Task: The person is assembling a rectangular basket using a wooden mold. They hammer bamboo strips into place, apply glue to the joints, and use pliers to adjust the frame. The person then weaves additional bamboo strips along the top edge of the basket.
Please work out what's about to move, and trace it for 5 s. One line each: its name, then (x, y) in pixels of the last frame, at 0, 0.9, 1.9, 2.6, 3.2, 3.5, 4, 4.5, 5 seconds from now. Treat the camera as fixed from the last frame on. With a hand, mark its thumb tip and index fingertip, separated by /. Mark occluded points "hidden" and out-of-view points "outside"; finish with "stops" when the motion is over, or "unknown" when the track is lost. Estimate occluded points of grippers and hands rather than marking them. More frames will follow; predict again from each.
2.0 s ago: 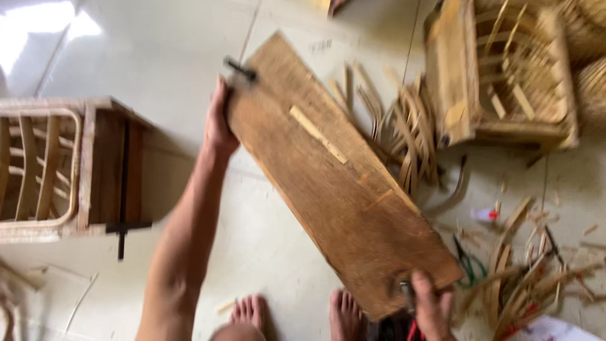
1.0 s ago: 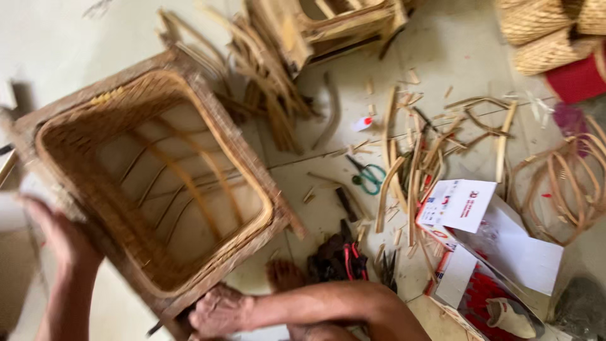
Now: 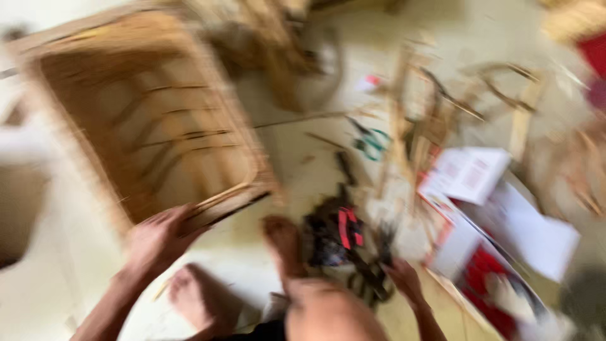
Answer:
wooden mold with woven basket: (147, 123) (143, 129) (152, 127) (158, 145) (154, 137) (158, 137) (152, 128) (146, 119) (134, 108)
wooden-handled knife: (388, 248) (326, 194) (321, 189) outside outside outside outside outside outside
left hand: (204, 234)/(193, 206) (233, 213)/(228, 180) (232, 206)/(235, 177) (148, 40)/(112, 7) (159, 34)/(130, 28) (159, 29)/(133, 27) (87, 80)/(1, 56) (81, 88)/(17, 67) (75, 89)/(13, 66)
right hand: (382, 268)/(380, 262) (292, 194)/(279, 173) (290, 192)/(279, 169) (154, 6)/(170, 6) outside outside (59, 20)/(82, 21) (46, 12)/(64, 20) (30, 13)/(54, 15)

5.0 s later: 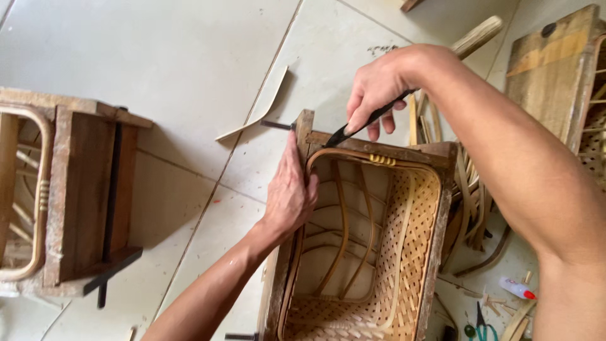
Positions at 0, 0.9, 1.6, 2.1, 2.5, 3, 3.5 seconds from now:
wooden mold with woven basket: (360, 246) (340, 333) outside outside outside outside outside
wooden-handled knife: (412, 85) outside outside (346, 261) (229, 222) (392, 184) (281, 141)
left hand: (311, 178)/(286, 134) (304, 321)/(270, 271) (309, 321)/(275, 274) (313, 316)/(274, 272) (303, 311)/(276, 269) (323, 267)/(286, 227) (322, 257)/(287, 218)
right hand: (353, 130)/(359, 131) outside outside (327, 279)/(337, 277) (262, 249)/(270, 246) (350, 207)/(353, 200) (305, 192)/(313, 179)

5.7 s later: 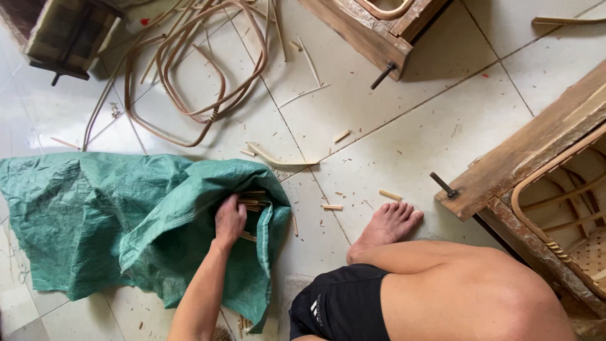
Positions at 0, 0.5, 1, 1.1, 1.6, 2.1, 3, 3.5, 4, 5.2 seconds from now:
long thin bamboo strip: hidden (240, 210) (489, 201) outside (537, 273) (561, 333) outside outside outside outside
left hand: (241, 200)/(238, 189) (271, 216)/(272, 210) outside outside (329, 205)/(336, 199) (370, 202)/(372, 217) (563, 78)/(578, 53) outside (526, 169)/(539, 128) (507, 131)/(531, 91)

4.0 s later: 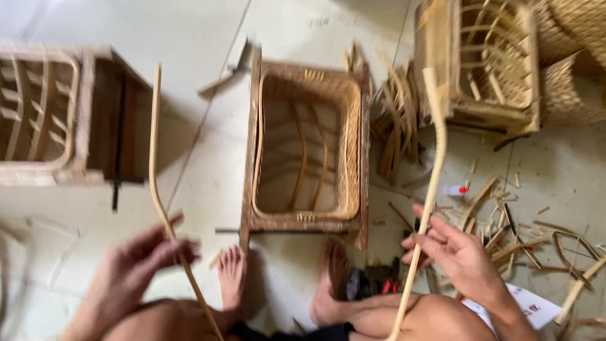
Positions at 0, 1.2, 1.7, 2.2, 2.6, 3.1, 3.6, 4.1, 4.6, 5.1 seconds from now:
long thin bamboo strip: (405, 298) (351, 184) (359, 195) (367, 204) (319, 208) (312, 198) (317, 205) (301, 202) (318, 191) (311, 198)
left hand: (179, 217)/(176, 179) (226, 153)/(209, 125) outside outside (269, 230)/(265, 191) (282, 213)/(271, 202) (296, 212)/(282, 212) (347, 218)/(346, 214) (348, 60)/(348, 53) (315, 89)/(312, 91)
right hand: (425, 225)/(425, 188) (339, 133)/(343, 113) unknown

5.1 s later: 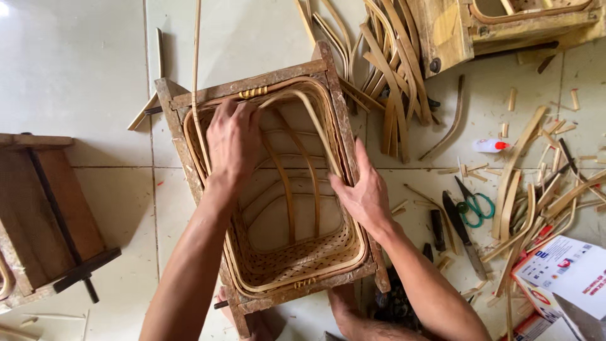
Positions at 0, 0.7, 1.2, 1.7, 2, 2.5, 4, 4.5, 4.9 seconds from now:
long thin bamboo strip: (301, 277) (302, 275) (304, 279) (294, 275) (311, 263) (301, 271) (301, 266) (300, 268) (304, 273)
left hand: (258, 110)/(256, 111) (289, 91)/(282, 48) (294, 97)/(288, 53) (249, 111)/(208, 68) (199, 146)/(178, 103) (202, 150)/(176, 112) (198, 128)/(155, 109) (200, 127)/(162, 107) (224, 117)/(220, 86)
right hand: (335, 181)/(363, 141) (330, 113)/(341, 95) (329, 110)/(336, 94) (272, 204)/(279, 189) (251, 286)/(268, 279) (245, 175)/(224, 153) (206, 104)/(196, 99) (253, 102)/(249, 83) (286, 85)/(282, 78)

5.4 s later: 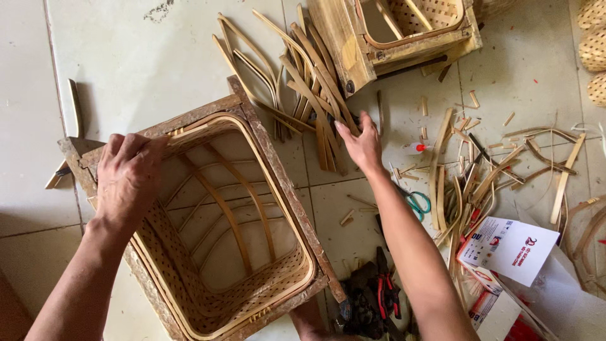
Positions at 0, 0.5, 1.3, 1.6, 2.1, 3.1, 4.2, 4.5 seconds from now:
wooden mold with woven basket: (206, 220) (209, 218) (213, 220) (209, 223) (212, 220) (225, 222) (207, 226) (205, 222)
long thin bamboo strip: (256, 307) (261, 306) (261, 304) (255, 306) (260, 302) (270, 304) (257, 308) (253, 303)
yellow-handled pruning shears: hidden hidden (326, 118) (326, 118) (343, 178) (332, 190) (219, 196) (210, 182)
pile of curved bamboo strips: (312, 95) (293, 84) (284, 89) (287, 90) stops
left hand: (147, 156)/(167, 141) (157, 147)/(168, 139) (162, 150)/(170, 139) (160, 149)/(168, 140) (162, 147)/(171, 143) (168, 155)/(183, 141) (172, 155)/(176, 142) (171, 158)/(175, 142)
right hand: (335, 122)/(358, 112) (294, 128)/(289, 127) (318, 124)/(324, 117) (299, 142)/(304, 136) (364, 180)/(362, 186) (332, 198)/(346, 194) (217, 212)/(225, 198) (210, 202)/(212, 185)

